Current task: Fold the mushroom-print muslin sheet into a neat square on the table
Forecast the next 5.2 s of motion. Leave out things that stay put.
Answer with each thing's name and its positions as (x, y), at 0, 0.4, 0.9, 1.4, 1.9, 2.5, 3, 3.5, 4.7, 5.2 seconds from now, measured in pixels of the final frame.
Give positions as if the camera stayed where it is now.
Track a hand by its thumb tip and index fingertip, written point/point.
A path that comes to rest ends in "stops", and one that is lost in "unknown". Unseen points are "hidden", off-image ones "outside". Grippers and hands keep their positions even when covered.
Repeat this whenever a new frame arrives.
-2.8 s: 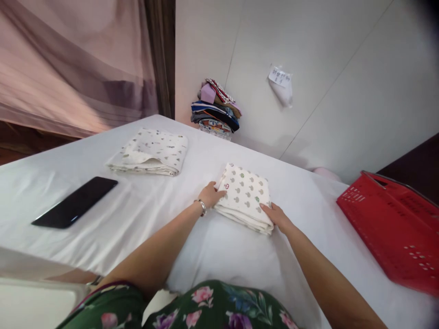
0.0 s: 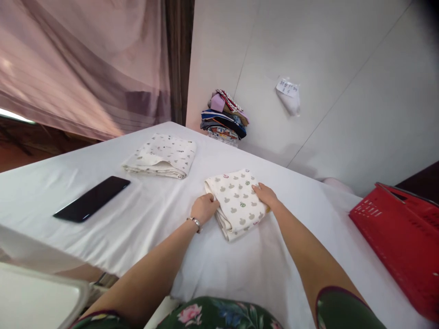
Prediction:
left hand: (215, 201)/(212, 206) (219, 199)/(217, 200) (215, 198)/(214, 199) (214, 187)/(214, 190) (214, 187)/(214, 186) (211, 183)/(209, 188) (213, 183)/(211, 187) (212, 182)/(211, 184) (222, 201)/(221, 200) (226, 203)/(225, 201)
right hand: (253, 185)/(257, 184) (246, 176)/(251, 177) (247, 173)/(250, 180) (244, 173)/(249, 176) (241, 169)/(244, 175) (246, 169)/(246, 176) (255, 188)/(263, 183) unknown

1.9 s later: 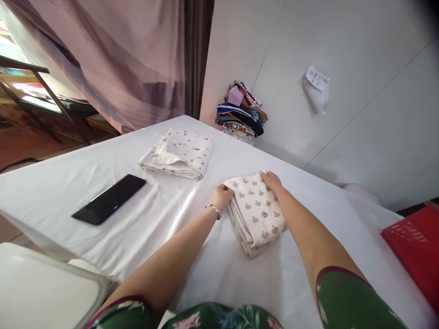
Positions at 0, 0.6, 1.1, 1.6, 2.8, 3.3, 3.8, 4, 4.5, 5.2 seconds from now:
left hand: (232, 192)/(232, 191) (229, 187)/(227, 192) (231, 187)/(229, 192) (231, 187)/(230, 190) (243, 210)/(241, 209) (247, 213)/(246, 210) (245, 225)/(244, 225) (244, 228)/(244, 228) (249, 229)/(247, 226) (252, 240)/(256, 240)
right hand: (261, 172)/(263, 178) (266, 172)/(265, 179) (276, 195)/(284, 189) unknown

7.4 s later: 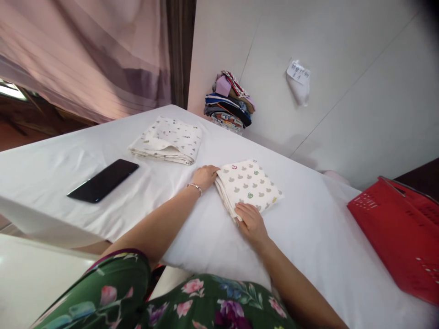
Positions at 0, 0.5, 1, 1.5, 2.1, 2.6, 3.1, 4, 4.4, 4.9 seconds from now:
left hand: (216, 172)/(220, 170) (221, 177)/(219, 180) (224, 177)/(227, 178) (220, 178)/(221, 175) (220, 181)/(222, 182) (214, 177)/(219, 178) (221, 179)/(222, 180) (215, 174)/(213, 177) (221, 173)/(225, 165) (229, 183)/(231, 173)
right hand: (240, 218)/(233, 210) (241, 217)/(238, 206) (239, 218)/(236, 208) (239, 219)/(236, 208) (239, 219)/(235, 208) (238, 220)/(234, 209) (237, 220)/(235, 207) (238, 218)/(233, 210) (236, 219)/(232, 212) (240, 215)/(240, 197)

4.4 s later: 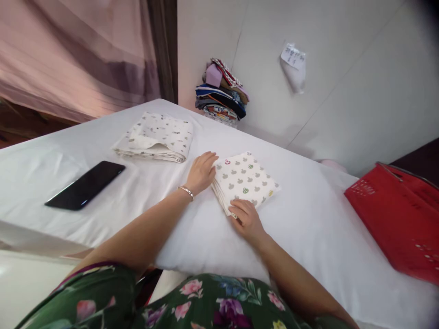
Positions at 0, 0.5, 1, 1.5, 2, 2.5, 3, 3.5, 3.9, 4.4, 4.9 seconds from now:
folded mushroom-print muslin sheet: (244, 181) (244, 180) (242, 183) (238, 181) (241, 185) (239, 186) (237, 188) (241, 186) (246, 191) (250, 196) (240, 188)
left hand: (214, 170)/(218, 160) (223, 179)/(225, 169) (224, 177)/(225, 168) (239, 200)/(244, 189) (237, 192)/(240, 182) (227, 184)/(225, 172) (228, 185)/(225, 172) (227, 184)/(225, 172) (223, 178)/(214, 163) (227, 185)/(220, 170) (215, 168)/(211, 165)
right hand: (231, 216)/(227, 209) (235, 212)/(234, 193) (262, 189)/(259, 182) (276, 191)/(275, 180) (278, 186)/(275, 178) (243, 169)/(244, 162) (237, 162)/(240, 155) (256, 170)/(257, 173) (264, 183)/(264, 186) (273, 195)/(271, 195) (266, 191)/(262, 191)

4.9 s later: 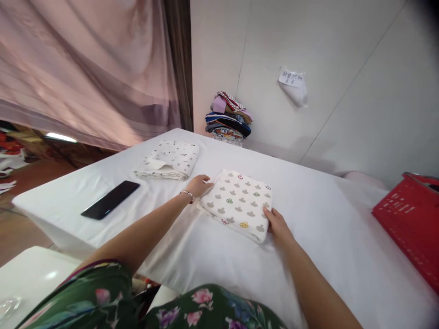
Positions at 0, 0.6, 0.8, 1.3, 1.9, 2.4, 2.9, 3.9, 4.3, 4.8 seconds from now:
left hand: (213, 184)/(211, 181) (216, 192)/(210, 193) (216, 192)/(209, 192) (215, 192)/(209, 194) (220, 187)/(215, 184) (227, 189)/(223, 178) (226, 192)/(223, 182) (221, 180)/(216, 181) (220, 180)/(216, 181) (221, 199)/(219, 187)
right hand: (263, 208)/(261, 208) (264, 210)/(263, 206) (264, 210)/(263, 206) (263, 210)/(265, 205) (263, 210)/(269, 203) stops

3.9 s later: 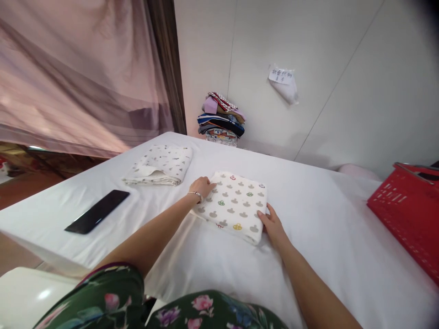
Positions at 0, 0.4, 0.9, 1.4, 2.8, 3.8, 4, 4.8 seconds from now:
left hand: (215, 183)/(210, 184) (214, 183)/(210, 184) (215, 202)/(213, 190) (225, 207)/(224, 193) (187, 205)/(189, 202) (196, 214)/(194, 209) (196, 210)/(192, 211) (196, 205)/(197, 212)
right hand: (259, 211)/(263, 202) (259, 211)/(265, 203) (259, 211)/(264, 201) (263, 190)/(271, 189) (252, 246)/(255, 225) (206, 216)/(200, 209) (205, 216)/(200, 209) (212, 193)/(212, 183)

